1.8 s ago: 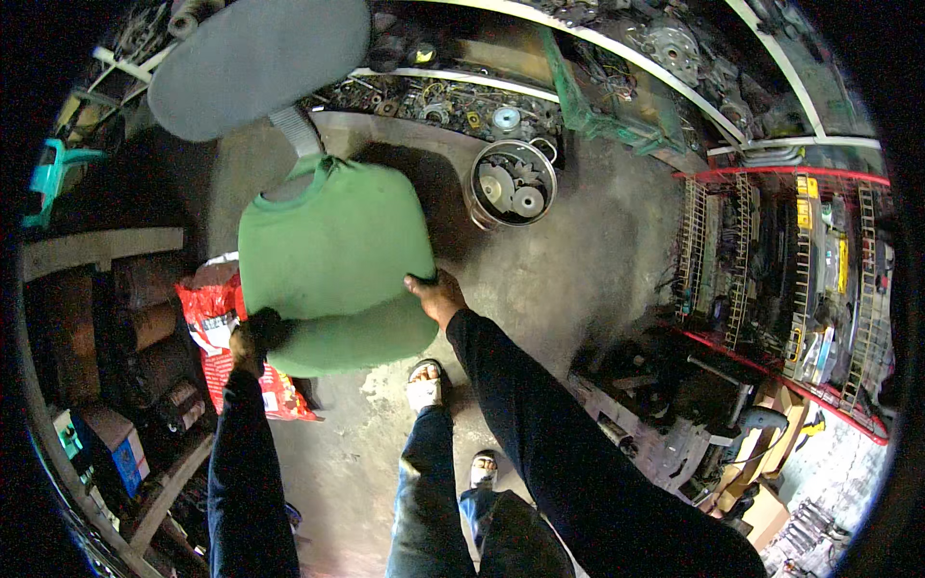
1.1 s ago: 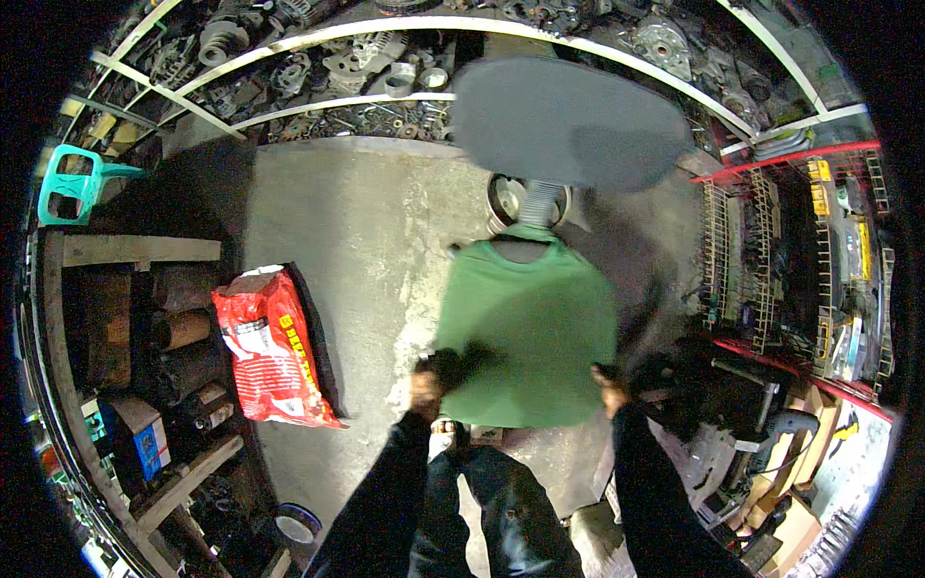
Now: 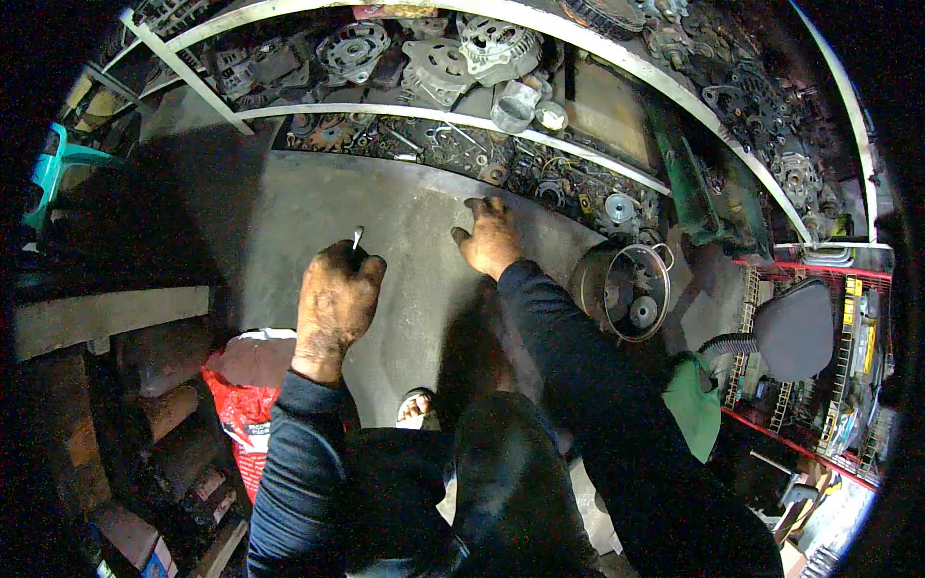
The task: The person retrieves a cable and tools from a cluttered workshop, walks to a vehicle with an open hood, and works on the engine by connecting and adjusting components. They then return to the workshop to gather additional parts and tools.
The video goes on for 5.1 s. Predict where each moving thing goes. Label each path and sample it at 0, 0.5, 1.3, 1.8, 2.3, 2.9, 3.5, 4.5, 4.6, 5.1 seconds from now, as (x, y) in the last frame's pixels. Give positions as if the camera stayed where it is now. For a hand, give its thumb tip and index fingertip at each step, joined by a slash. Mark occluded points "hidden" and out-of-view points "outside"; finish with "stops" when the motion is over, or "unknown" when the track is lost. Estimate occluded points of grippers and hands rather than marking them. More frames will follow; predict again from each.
large flat tray of bolts and scrap parts: (470, 156) (470, 156) (454, 150) (445, 162) (424, 160) (445, 178) stops
small silver wrench: (356, 241) (394, 212) (333, 248) (345, 246) (331, 215) (335, 229) (342, 223) (332, 228) (331, 227) (326, 224)
left hand: (373, 261)/(359, 264) (393, 245)/(392, 238) (337, 261)/(325, 261) (346, 250)/(336, 253) (338, 218)/(323, 215) (338, 232)/(323, 224) (346, 226)/(330, 223) (338, 231)/(318, 223) (338, 228)/(318, 220) (333, 223)/(320, 223)
right hand: (456, 232)/(472, 204) (471, 212)/(482, 178) (457, 219)/(482, 185) (472, 215)/(490, 187) (489, 218)/(498, 198) (470, 161)/(477, 141) (409, 153)/(406, 147) (461, 130)/(468, 111) (461, 129)/(466, 110) (435, 144)/(450, 127)

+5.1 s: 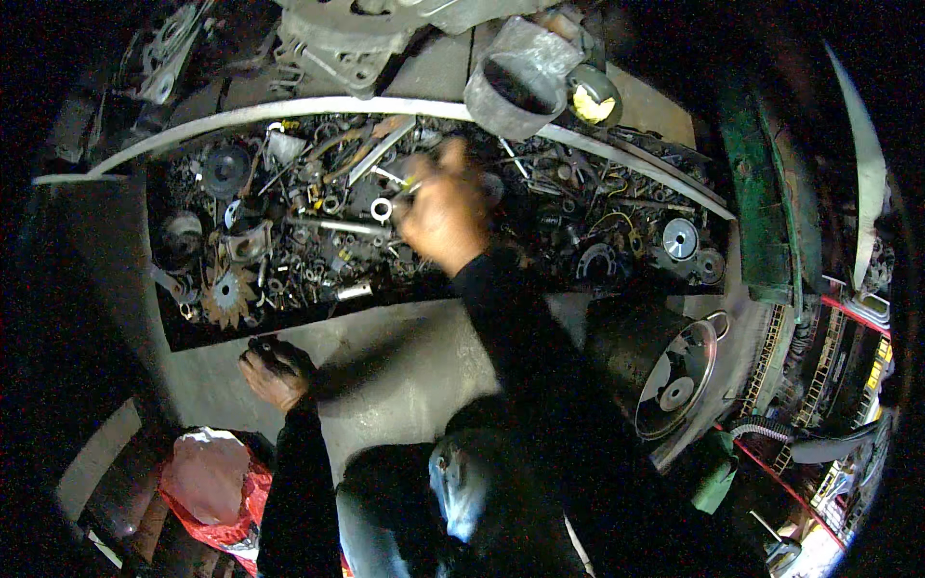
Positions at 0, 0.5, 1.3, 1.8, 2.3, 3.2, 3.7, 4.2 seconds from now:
left hand: (274, 346)/(259, 344) (273, 352)/(254, 353) (283, 354)/(252, 350) (284, 352)/(255, 349) (283, 352)/(251, 349) (277, 351)/(249, 347) (270, 347)/(239, 342) (266, 348)/(238, 343)
right hand: (389, 212)/(411, 170) (332, 183)/(371, 132) (442, 226)/(454, 192) (460, 268)/(466, 253) (325, 259)/(344, 201) (529, 165)/(548, 158) (457, 187)/(475, 163) (458, 233)/(473, 207)

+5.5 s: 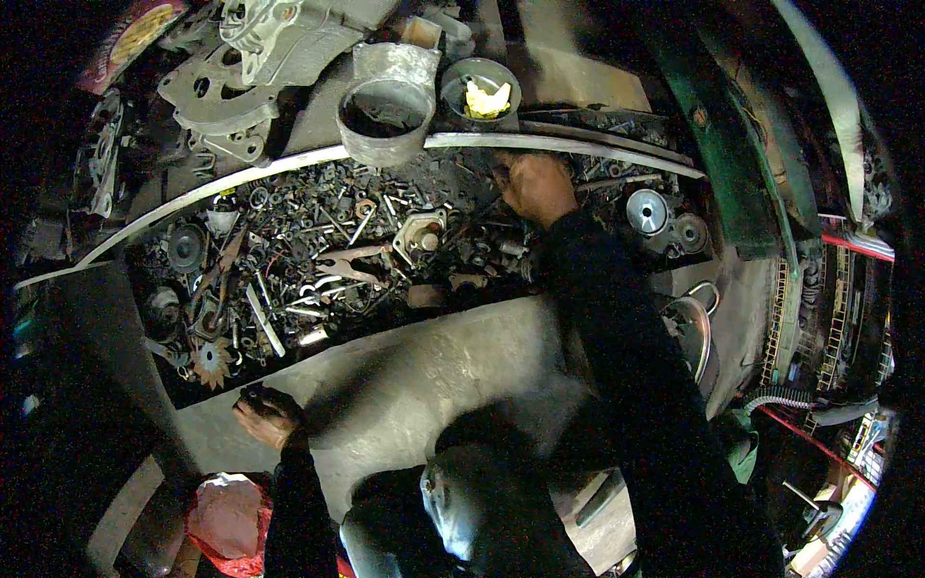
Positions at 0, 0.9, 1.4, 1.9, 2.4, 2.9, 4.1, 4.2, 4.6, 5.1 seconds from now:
small silver wrench: (253, 393) (247, 454) outside outside hidden hidden outside outside outside outside
small metal nut: hidden (462, 394) outside outside hidden hidden outside outside outside outside
left hand: (262, 396)/(240, 396) (263, 446)/(271, 441) outside outside unknown
right hand: (497, 181)/(503, 165) (497, 406)/(465, 399) outside unknown

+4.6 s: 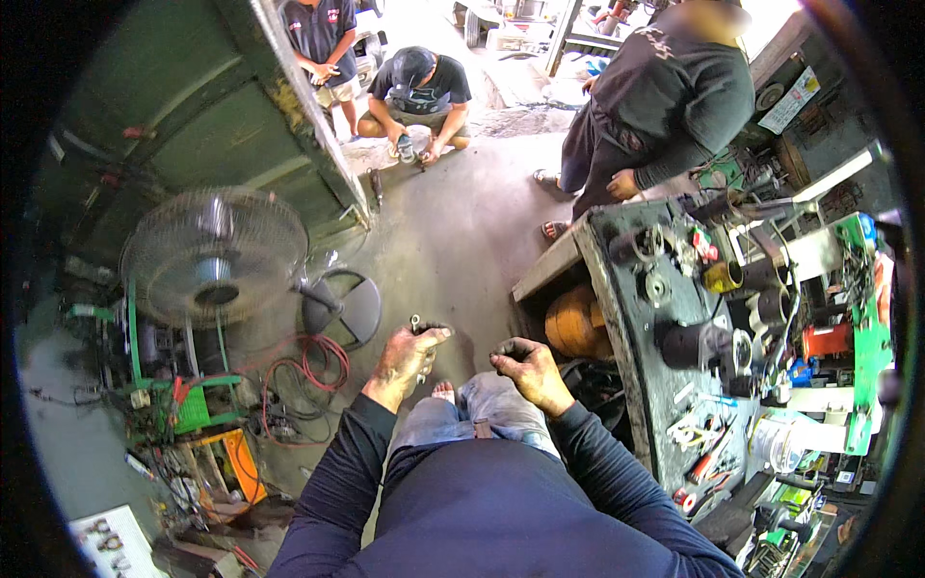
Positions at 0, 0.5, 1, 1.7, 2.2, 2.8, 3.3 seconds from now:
small silver wrench: (416, 328) (420, 144) (437, 85) (541, 31) (630, 48) (666, 49) (671, 53)
small metal nut: (494, 357) (490, 157) (513, 103) (594, 88) (642, 53) (683, 63) (694, 84)
left hand: (445, 333)/(442, 341) (441, 143)/(444, 149) (450, 85)/(454, 92) (551, 36)/(551, 41) (639, 50)/(635, 55) (672, 53)/(671, 55) (675, 56)/(674, 57)
right hand: (493, 359)/(496, 360) (488, 156)/(489, 163) (510, 102)/(512, 106) (592, 85)/(592, 90) (643, 52)/(642, 55) (681, 61)/(682, 65) (694, 82)/(694, 87)

